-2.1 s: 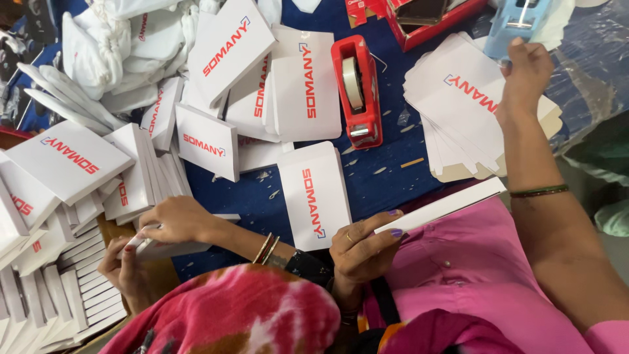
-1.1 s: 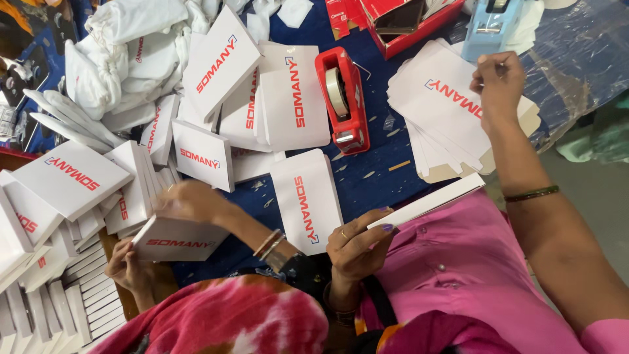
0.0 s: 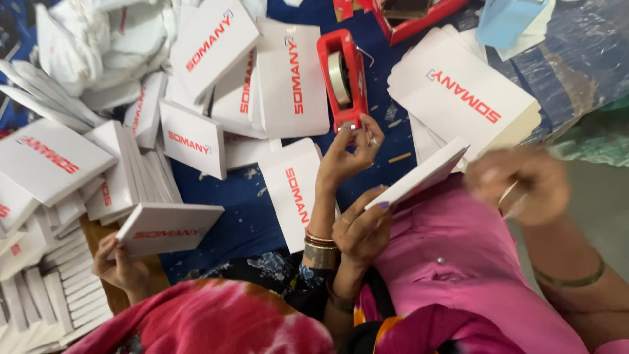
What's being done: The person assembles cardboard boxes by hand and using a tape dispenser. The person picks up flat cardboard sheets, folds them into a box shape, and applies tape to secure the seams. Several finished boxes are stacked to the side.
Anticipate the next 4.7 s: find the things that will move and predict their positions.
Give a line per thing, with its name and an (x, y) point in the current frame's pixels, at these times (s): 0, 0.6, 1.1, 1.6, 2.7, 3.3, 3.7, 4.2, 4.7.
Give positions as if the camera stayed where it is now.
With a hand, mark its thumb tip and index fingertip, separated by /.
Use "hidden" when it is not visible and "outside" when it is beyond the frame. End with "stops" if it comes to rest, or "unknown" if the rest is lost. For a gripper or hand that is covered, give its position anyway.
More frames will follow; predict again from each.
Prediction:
white SOMANY cardboard box: (419, 175) (444, 185) (442, 181) (436, 181) (445, 212) (465, 133) (339, 93) (220, 55) (220, 55)
white SOMANY cardboard box: (293, 195) (293, 195) (293, 195) (293, 195) (293, 195) (293, 195) (302, 203) (343, 174) (183, 57)
left hand: (114, 227)/(107, 219) (162, 201)/(152, 195) (413, 214)/(410, 216) (409, 209)/(400, 210) (408, 216)/(400, 209) (371, 219)/(334, 201) (363, 222)/(343, 194) (372, 219)/(367, 203) (370, 213)/(372, 203)
right hand: (482, 182)/(485, 169) (460, 191)/(466, 157) (451, 190)/(503, 122) (458, 203)/(499, 171) (531, 229)/(465, 165) (496, 157)/(497, 128) (287, 118)/(281, 88) (365, 186)/(355, 149) (228, 32)/(226, 9)

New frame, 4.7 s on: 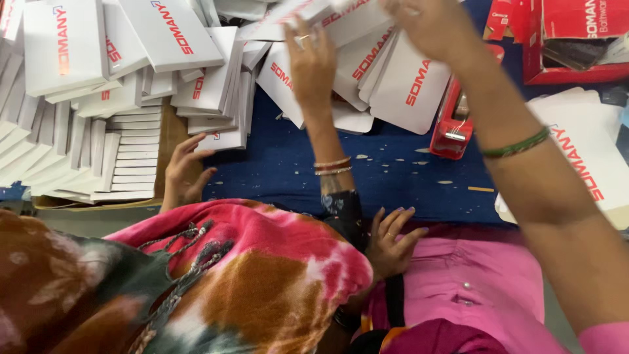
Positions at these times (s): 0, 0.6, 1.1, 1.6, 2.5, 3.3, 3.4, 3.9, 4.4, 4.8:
white SOMANY cardboard box: (585, 162) (585, 162) (585, 162) (575, 176) (498, 216) (485, 227) (483, 215) (469, 244) (484, 260) (494, 273)
left hand: (415, 235)/(425, 227) (422, 235)/(441, 224) (439, 250)/(462, 245) (439, 247)/(466, 237) (467, 232)/(475, 221) (468, 230)/(474, 208) (461, 232)/(471, 207) (457, 234)/(474, 203) (465, 259)/(513, 237) (473, 253)/(512, 262)
right hand: (389, 9)/outside (560, 253)/(569, 235) (521, 211)/(552, 189) (518, 207)/(546, 190) (594, 240)/outside (412, 201)/(405, 184) (409, 204)/(402, 188) (412, 205)/(406, 192) (453, 210)/(447, 200) (531, 268)/(521, 257)

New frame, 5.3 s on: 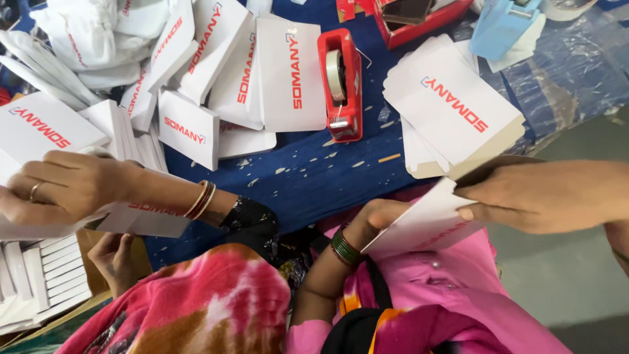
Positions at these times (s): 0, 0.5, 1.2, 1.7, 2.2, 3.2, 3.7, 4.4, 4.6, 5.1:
white SOMANY cardboard box: (432, 221) (430, 221) (428, 170) (400, 166) (395, 178) (439, 191) (437, 201) (419, 206) (417, 209) (420, 216)
left hand: (384, 222)/(445, 226) (397, 241)/(447, 230) (398, 209)/(374, 154) (385, 188)/(385, 179) (366, 177)/(365, 164) (389, 219)/(387, 194) (391, 208)/(382, 183) (378, 207)/(374, 200) (376, 201)/(368, 190) (387, 212)/(383, 198)
right hand: (469, 215)/(474, 213) (474, 222)/(458, 204) (480, 188)/(439, 134) (439, 187)/(420, 149) (405, 205)/(414, 173) (450, 192)/(464, 159) (450, 202)/(504, 181) (458, 195)/(466, 184) (474, 185)/(470, 186) (464, 197)/(468, 184)

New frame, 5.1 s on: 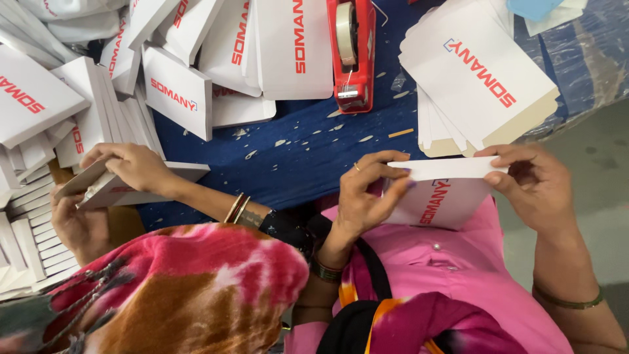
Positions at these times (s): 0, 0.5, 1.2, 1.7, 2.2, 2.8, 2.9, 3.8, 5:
white SOMANY cardboard box: (444, 192) (450, 201) (440, 197) (405, 201) (380, 192) (378, 210) (375, 215) (370, 213) (416, 179)
left hand: (409, 187)/(405, 172) (409, 191)/(421, 178) (413, 193)/(413, 180) (379, 221)/(373, 221) (356, 210)/(347, 209) (358, 230)/(349, 237) (358, 236)/(349, 243) (358, 217)/(351, 222) (401, 201)/(396, 198)
right hand: (492, 173)/(497, 159) (502, 182)/(495, 173) (484, 188)/(488, 179) (379, 79)/(380, 73) (359, 43)/(371, 58) (388, 101)/(390, 112) (392, 97)/(395, 108) (387, 116)/(388, 115) (434, 183)/(454, 135)

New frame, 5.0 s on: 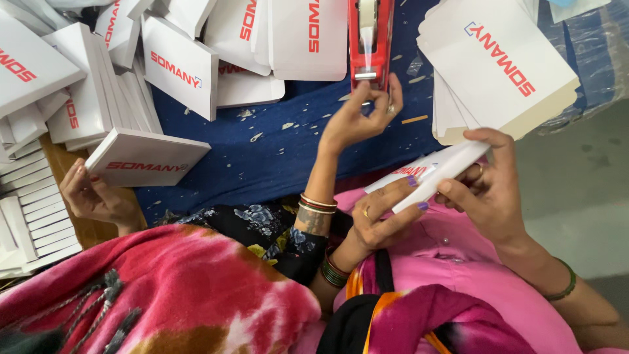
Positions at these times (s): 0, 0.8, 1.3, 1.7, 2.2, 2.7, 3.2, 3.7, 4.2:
white SOMANY cardboard box: (430, 177) (407, 180) (449, 68) (186, 154) stops
white SOMANY cardboard box: (498, 60) (498, 60) (498, 60) (498, 60) (498, 60) (479, 78) (429, 129) (485, 168) (477, 212)
left hand: (411, 198)/(408, 195) (378, 194)/(393, 170) (389, 207)/(381, 174) (388, 218)/(383, 190) (421, 216)/(428, 192) (415, 205)/(419, 190) (408, 161)/(401, 139) (432, 201)/(442, 185) (443, 240)/(464, 190)
right hand: (445, 181)/(470, 134) (425, 190)/(435, 171) (474, 79)/(482, 75) (349, 45)/(354, 6) (481, 162)/(481, 129) (497, 157)/(496, 139) (504, 167)/(517, 151) (458, 189)/(465, 161) (474, 233)/(476, 210)

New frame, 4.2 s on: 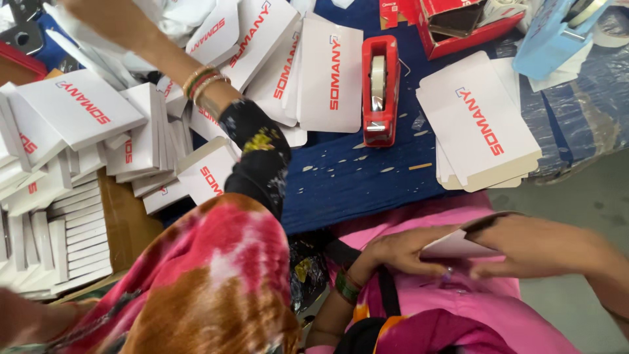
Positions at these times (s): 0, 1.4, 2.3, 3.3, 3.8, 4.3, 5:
white SOMANY cardboard box: (467, 241) (434, 188) (428, 188) (433, 182) (420, 196) (413, 195) (403, 193)
left hand: (445, 274)/(463, 225) (408, 211)/(418, 154) (422, 218)/(424, 202) (419, 216)/(401, 179) (403, 229)/(396, 197) (405, 227)/(404, 207) (389, 216)/(379, 189)
right hand: (475, 268)/(477, 246) (483, 178)/(444, 158) (442, 193)/(453, 140) (456, 185)/(473, 158) (442, 236)/(440, 198) (447, 221)/(457, 180) (437, 205)/(442, 188)

